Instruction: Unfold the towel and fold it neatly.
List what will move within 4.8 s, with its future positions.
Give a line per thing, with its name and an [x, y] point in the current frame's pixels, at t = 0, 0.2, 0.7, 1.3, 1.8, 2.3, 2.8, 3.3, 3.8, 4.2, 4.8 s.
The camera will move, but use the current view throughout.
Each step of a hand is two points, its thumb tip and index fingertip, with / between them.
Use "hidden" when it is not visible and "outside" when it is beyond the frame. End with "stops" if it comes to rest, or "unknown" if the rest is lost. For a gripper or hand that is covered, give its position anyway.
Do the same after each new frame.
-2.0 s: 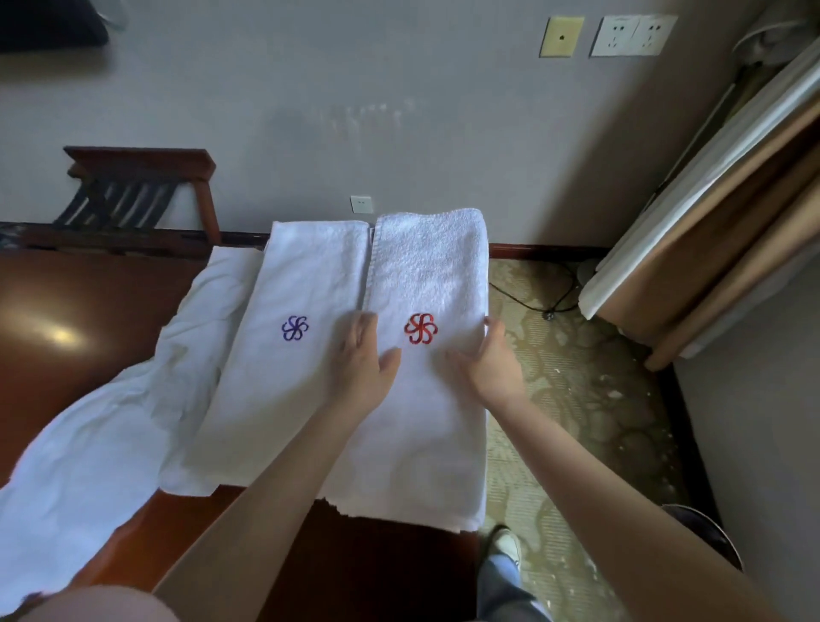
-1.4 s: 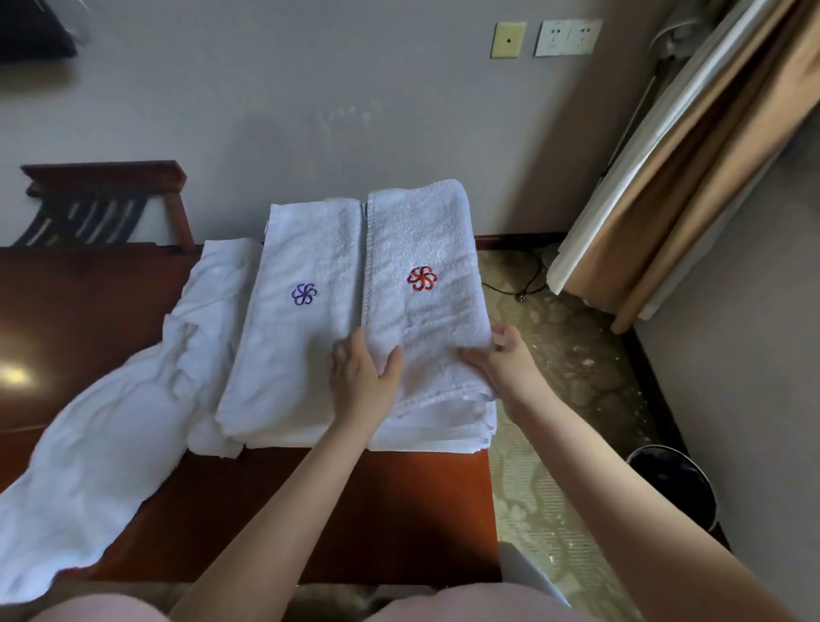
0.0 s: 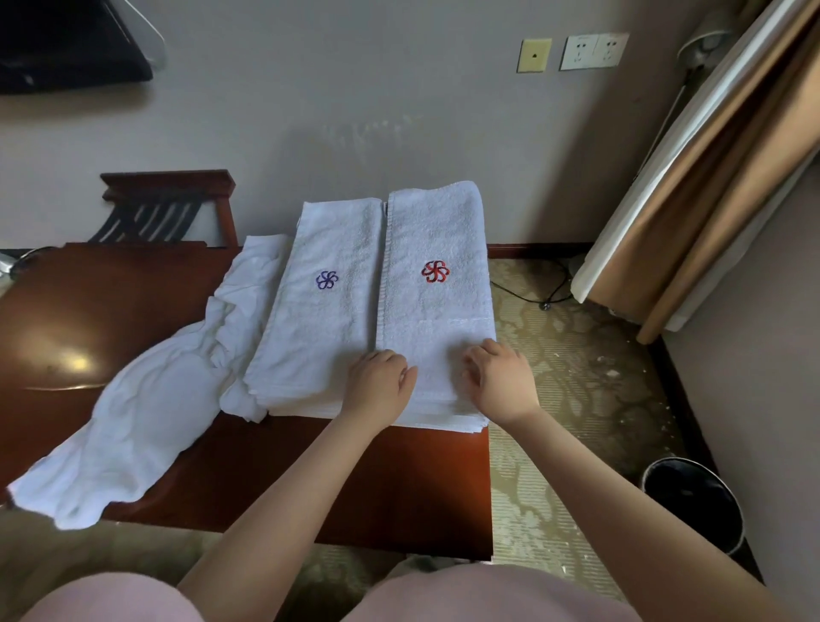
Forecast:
white towel with purple flower: [126, 426] [126, 426] [126, 426] [126, 426] [142, 411] [82, 406] outside outside outside outside outside
left hand: [408, 365]/[397, 383] [412, 349]/[399, 356] [347, 296]/[352, 295] [171, 352]/[172, 359] [157, 383]/[136, 372] [117, 350]/[122, 346] outside outside outside outside outside
right hand: [470, 371]/[468, 365] [472, 351]/[466, 349] [393, 283]/[388, 285] [231, 330]/[240, 327] [182, 377]/[195, 349] [126, 386]/[140, 382] [8, 260]/[2, 262] outside outside/[3, 286] outside outside

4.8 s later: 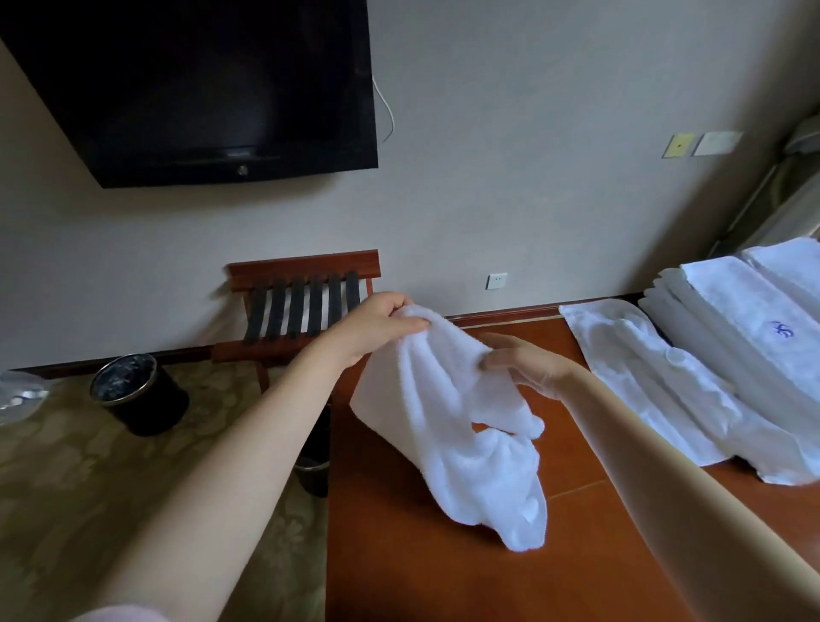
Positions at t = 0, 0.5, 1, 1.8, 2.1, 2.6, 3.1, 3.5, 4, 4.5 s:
white towel with purple flower: [451, 423] [449, 434] [506, 255] [464, 404] [449, 460] [446, 456] [457, 462] [470, 466] [455, 458] [463, 444]
left hand: [424, 325]/[406, 327] [422, 319]/[399, 322] [450, 134]/[444, 148] [385, 428]/[381, 431] [387, 468]/[389, 474] [434, 520]/[424, 500] [449, 499]/[425, 494] [450, 490]/[438, 481] [451, 498]/[431, 465] [439, 466]/[420, 429]
right hand: [479, 366]/[467, 363] [488, 372]/[503, 366] [543, 167]/[583, 163] [451, 467]/[462, 435] [446, 502]/[449, 489] [485, 456]/[507, 408] [524, 461]/[549, 468] [563, 510]/[589, 498] [521, 451]/[527, 455] [508, 351]/[513, 357]

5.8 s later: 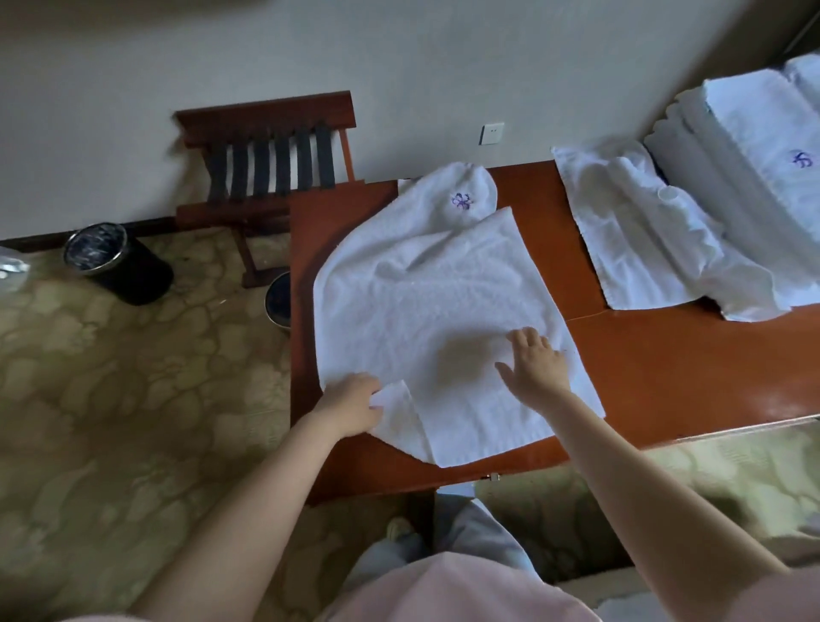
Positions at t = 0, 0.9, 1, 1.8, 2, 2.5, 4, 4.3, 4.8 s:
white towel with purple flower: [436, 321] [436, 359] [436, 359] [438, 310] [442, 306] [449, 272] [435, 153] [433, 238] [434, 300]
left hand: [377, 403]/[377, 404] [381, 314]/[386, 314] [386, 270]/[395, 272] [399, 185]/[398, 197] [400, 182]/[404, 188] [454, 128]/[460, 152] outside [294, 78]/[301, 95] [313, 287]/[323, 298]
right hand: [496, 359]/[508, 332] [433, 286]/[436, 282] [438, 249]/[442, 245] [482, 191]/[496, 177] [474, 187]/[487, 188] [466, 133]/[463, 132] outside [535, 53]/[537, 58] [534, 264]/[526, 270]

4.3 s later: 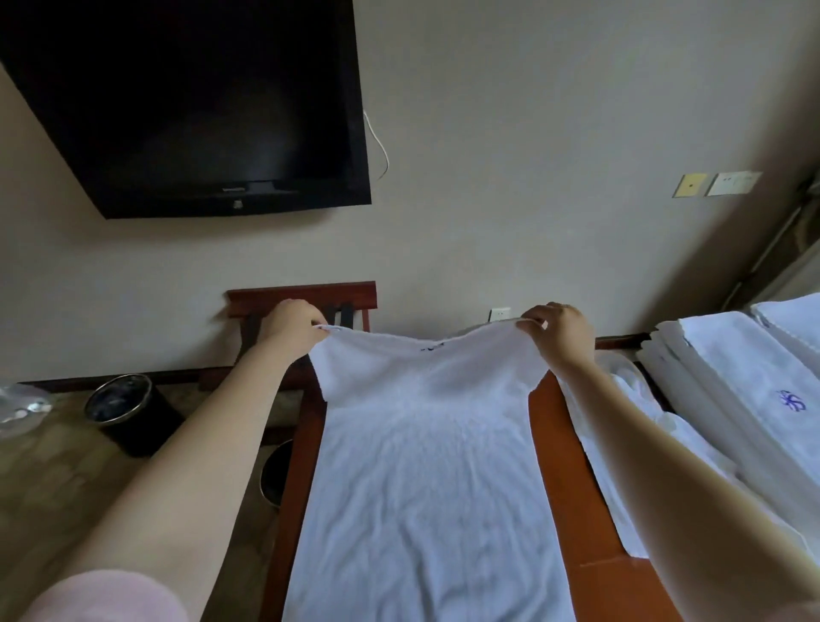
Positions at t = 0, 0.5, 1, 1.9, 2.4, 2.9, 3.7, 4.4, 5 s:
white towel with purple flower: [429, 468] [431, 521] [433, 523] [424, 556] [429, 537] [438, 534] [433, 541] [430, 540] [424, 549]
left hand: [318, 324]/[323, 334] [303, 507]/[313, 517] [313, 515]/[324, 522] [282, 583]/[293, 566] outside outside outside/[277, 620] outside outside
right hand: [519, 318]/[521, 319] [535, 499]/[527, 503] [533, 513]/[530, 507] outside/[549, 617] outside outside outside outside outside

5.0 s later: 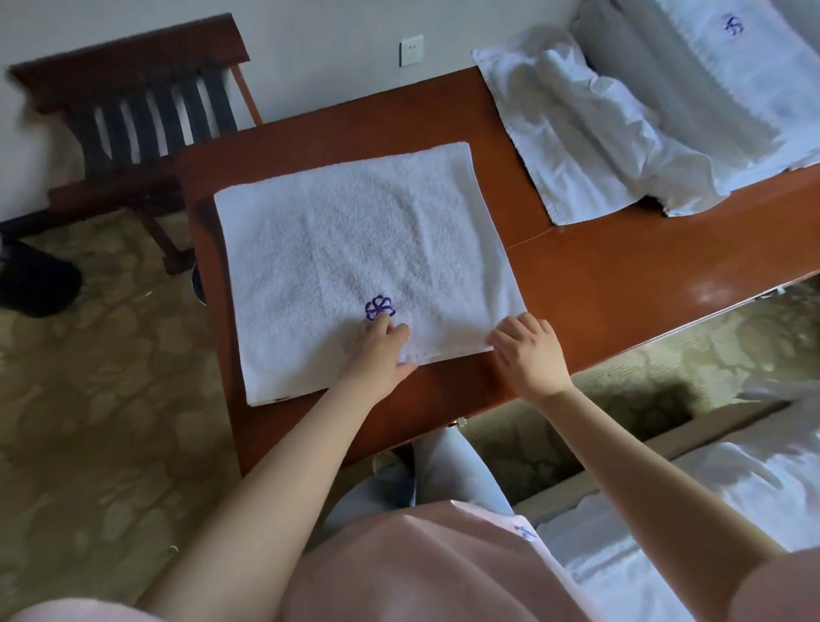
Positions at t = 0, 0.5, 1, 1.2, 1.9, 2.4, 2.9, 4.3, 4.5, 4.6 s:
white towel with purple flower: [366, 272] [367, 273] [370, 268] [370, 268] [370, 268] [371, 261] [372, 263] [351, 175] [360, 205] [364, 205]
left hand: [413, 361]/[399, 341] [392, 377]/[399, 369] [381, 298]/[376, 305] [331, 239]/[334, 243] [307, 205]/[295, 182] [276, 191]/[269, 181] [255, 189]/[254, 191] [216, 194]/[207, 203] [243, 236]/[229, 243] [243, 229]/[236, 238]
right hand: [509, 349]/[494, 346] [484, 362]/[471, 344] [436, 270]/[432, 251] [421, 206]/[412, 187] [373, 196]/[374, 170] [416, 170]/[416, 155] [426, 164]/[432, 162] [466, 138]/[481, 127] [466, 177]/[478, 170] [465, 171]/[473, 169]

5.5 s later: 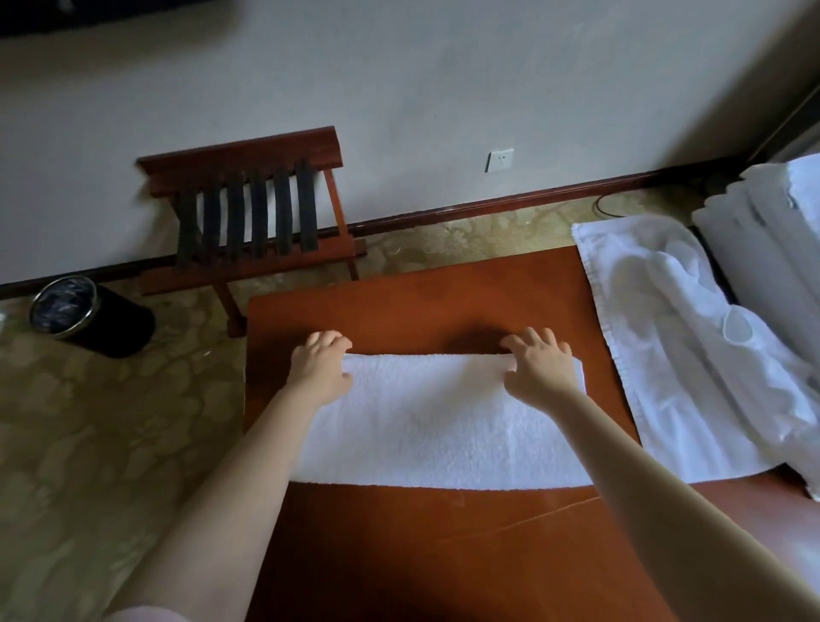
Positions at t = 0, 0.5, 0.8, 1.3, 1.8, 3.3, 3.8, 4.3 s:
white towel with purple flower: [442, 421] [446, 445] [429, 355] [431, 413] [432, 417] [428, 426] [428, 426] [430, 467]
left hand: [345, 369]/[347, 345] [357, 403]/[344, 395] [329, 337]/[323, 330] [328, 465]/[338, 453] [411, 473]/[397, 452] [396, 440]/[376, 393] [344, 437]/[304, 408] [331, 468]/[296, 417]
right hand: [508, 369]/[503, 339] [510, 398]/[505, 387] [526, 338]/[513, 318] [524, 464]/[497, 435] [484, 486]/[479, 453] [500, 412]/[518, 374] [523, 435]/[551, 404] [529, 485]/[556, 447]

